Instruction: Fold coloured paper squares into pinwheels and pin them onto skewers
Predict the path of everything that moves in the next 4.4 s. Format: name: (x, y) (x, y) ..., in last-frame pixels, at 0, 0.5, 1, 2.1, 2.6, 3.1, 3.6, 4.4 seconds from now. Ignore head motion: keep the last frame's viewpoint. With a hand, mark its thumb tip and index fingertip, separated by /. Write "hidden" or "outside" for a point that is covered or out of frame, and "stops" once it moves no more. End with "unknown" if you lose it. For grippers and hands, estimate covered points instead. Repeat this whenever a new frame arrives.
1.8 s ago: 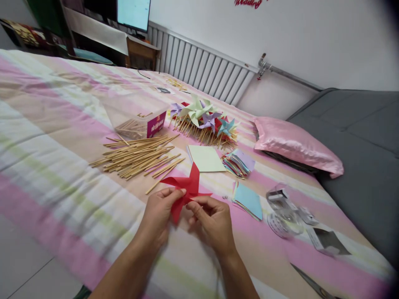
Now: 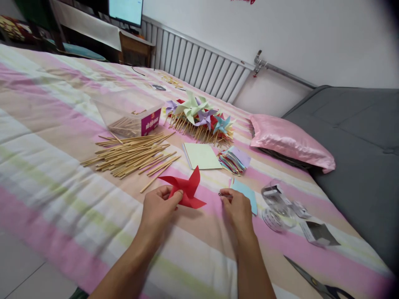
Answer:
red paper pinwheel: (185, 189) (187, 189) (186, 189) (190, 191) (191, 193) (193, 191) (197, 192) (202, 196)
small metal pin: hidden (217, 195) (210, 193) (196, 202) (193, 198) (195, 198) hidden hidden
left hand: (185, 192)/(184, 197) (186, 191)/(185, 197) (186, 191)/(183, 198) (192, 193)/(190, 199) (197, 194)/(193, 204) (197, 196)/(190, 204) (197, 196)/(195, 201) (200, 200)/(203, 199)
right hand: (225, 197)/(220, 192) (223, 195)/(217, 197) (214, 194)/(209, 193) (199, 202)/(198, 203) (197, 200)/(194, 198) (197, 198)/(195, 201) (198, 196)/(203, 179) (200, 196)/(196, 194)

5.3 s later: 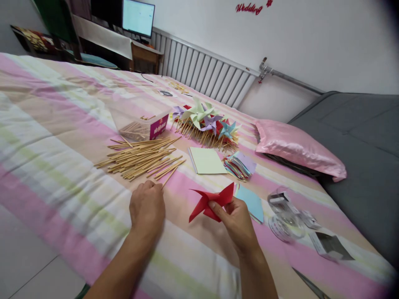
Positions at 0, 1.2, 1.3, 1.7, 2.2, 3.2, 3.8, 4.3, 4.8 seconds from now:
red paper pinwheel: (212, 202) (206, 213) (202, 215) (208, 213) (215, 216) (212, 207) stops
wooden skewer: (166, 182) (194, 198) (195, 202) (196, 198) (196, 190) (206, 197) (206, 197) (207, 198) (209, 199)
left hand: (161, 190)/(164, 193) (194, 191)/(196, 190) (195, 192)/(198, 197) (199, 195)/(201, 204) (195, 193)/(203, 188) (195, 203)/(205, 197) (195, 202)/(206, 197) (193, 202)/(205, 197) (195, 203)/(208, 202)
right hand: (211, 200)/(207, 200) (203, 210)/(200, 209) (200, 213)/(197, 212) (207, 215)/(204, 212) (214, 209)/(212, 210) (221, 204)/(217, 201) (219, 203)/(216, 201) (219, 203)/(218, 202) (222, 202)/(228, 203)

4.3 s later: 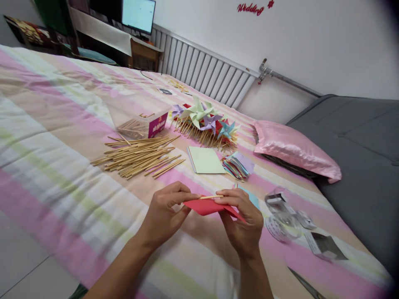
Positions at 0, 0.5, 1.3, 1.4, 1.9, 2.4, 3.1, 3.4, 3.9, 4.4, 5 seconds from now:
red paper pinwheel: (209, 207) (209, 206) (214, 181) (216, 183) (213, 177) (212, 176) (209, 174) (210, 175) (223, 189) (224, 192) (224, 193)
wooden skewer: (206, 198) (208, 199) (199, 195) (200, 196) (197, 195) (197, 192) (196, 190) (197, 190) (207, 202) stops
small metal pin: hidden hidden (214, 181) (216, 183) (213, 177) (212, 176) (209, 174) (210, 175) hidden hidden hidden
left hand: (191, 201)/(203, 197) (193, 203)/(206, 202) (193, 201)/(198, 204) (193, 202)/(199, 206) (195, 201)/(200, 206) (195, 199)/(199, 204) (195, 198)/(197, 203) (193, 199)/(197, 204) (199, 210)/(206, 216) stops
right hand: (218, 203)/(216, 201) (220, 202)/(227, 203) (244, 190)/(252, 178) (246, 189)/(250, 179) (230, 190)/(231, 190) (224, 194)/(229, 186) (222, 193)/(212, 191) (232, 189)/(233, 184) (224, 190)/(224, 189) (225, 191)/(223, 195) (225, 191)/(224, 195)

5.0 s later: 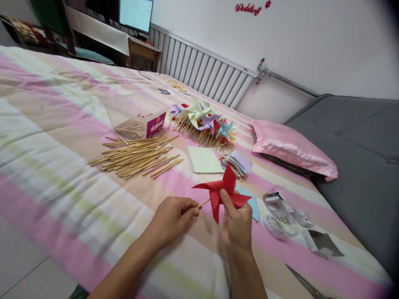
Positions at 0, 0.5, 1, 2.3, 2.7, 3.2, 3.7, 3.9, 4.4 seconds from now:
red paper pinwheel: (222, 192) (226, 190) (228, 188) (214, 167) (214, 167) (222, 167) (217, 166) stops
wooden skewer: (205, 202) (207, 201) (208, 196) (201, 187) (205, 186) (209, 185) stops
small metal pin: hidden hidden hidden (211, 166) (214, 167) (222, 167) (217, 166) stops
left hand: (197, 209)/(203, 217) (197, 207)/(199, 218) (195, 203)/(198, 206) (200, 203)/(198, 203) (202, 204)/(201, 205) (198, 205)/(197, 204) (199, 206)/(197, 208) stops
right hand: (222, 190)/(222, 194) (226, 189)/(226, 197) (231, 184)/(227, 184) (230, 187)/(222, 179) (203, 197)/(200, 198) (205, 193)/(202, 195) (204, 194)/(200, 195) stops

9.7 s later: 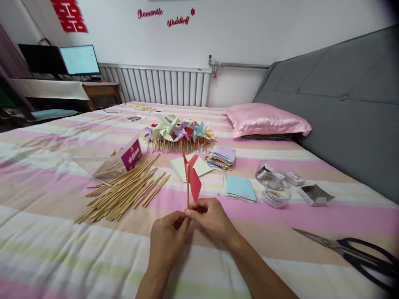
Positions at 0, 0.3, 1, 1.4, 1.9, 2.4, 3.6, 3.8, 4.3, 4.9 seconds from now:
red paper pinwheel: (193, 175) (191, 176) (187, 173) (186, 172) (206, 163) (214, 137) (195, 135) stops
wooden skewer: (188, 189) (188, 200) (188, 196) (188, 195) (202, 183) (208, 156) (197, 144) hidden hidden hidden
small metal pin: hidden hidden (187, 173) (186, 172) (206, 163) hidden hidden hidden hidden hidden
left hand: (191, 214)/(191, 221) (190, 215)/(191, 221) (189, 215)/(193, 215) (189, 216)/(193, 218) (190, 226)/(195, 227) (186, 226)/(192, 228) (184, 221)/(191, 223) (183, 221)/(190, 223) (185, 217)/(190, 220) (191, 214)/(192, 216)
right hand: (186, 212)/(185, 215) (186, 213)/(185, 213) (188, 211)/(186, 215) (188, 210)/(186, 213) (198, 196)/(198, 198) (205, 168)/(205, 167) (194, 147)/(197, 144) (196, 142)/(199, 141) (236, 173)/(236, 170) (239, 190)/(237, 184)

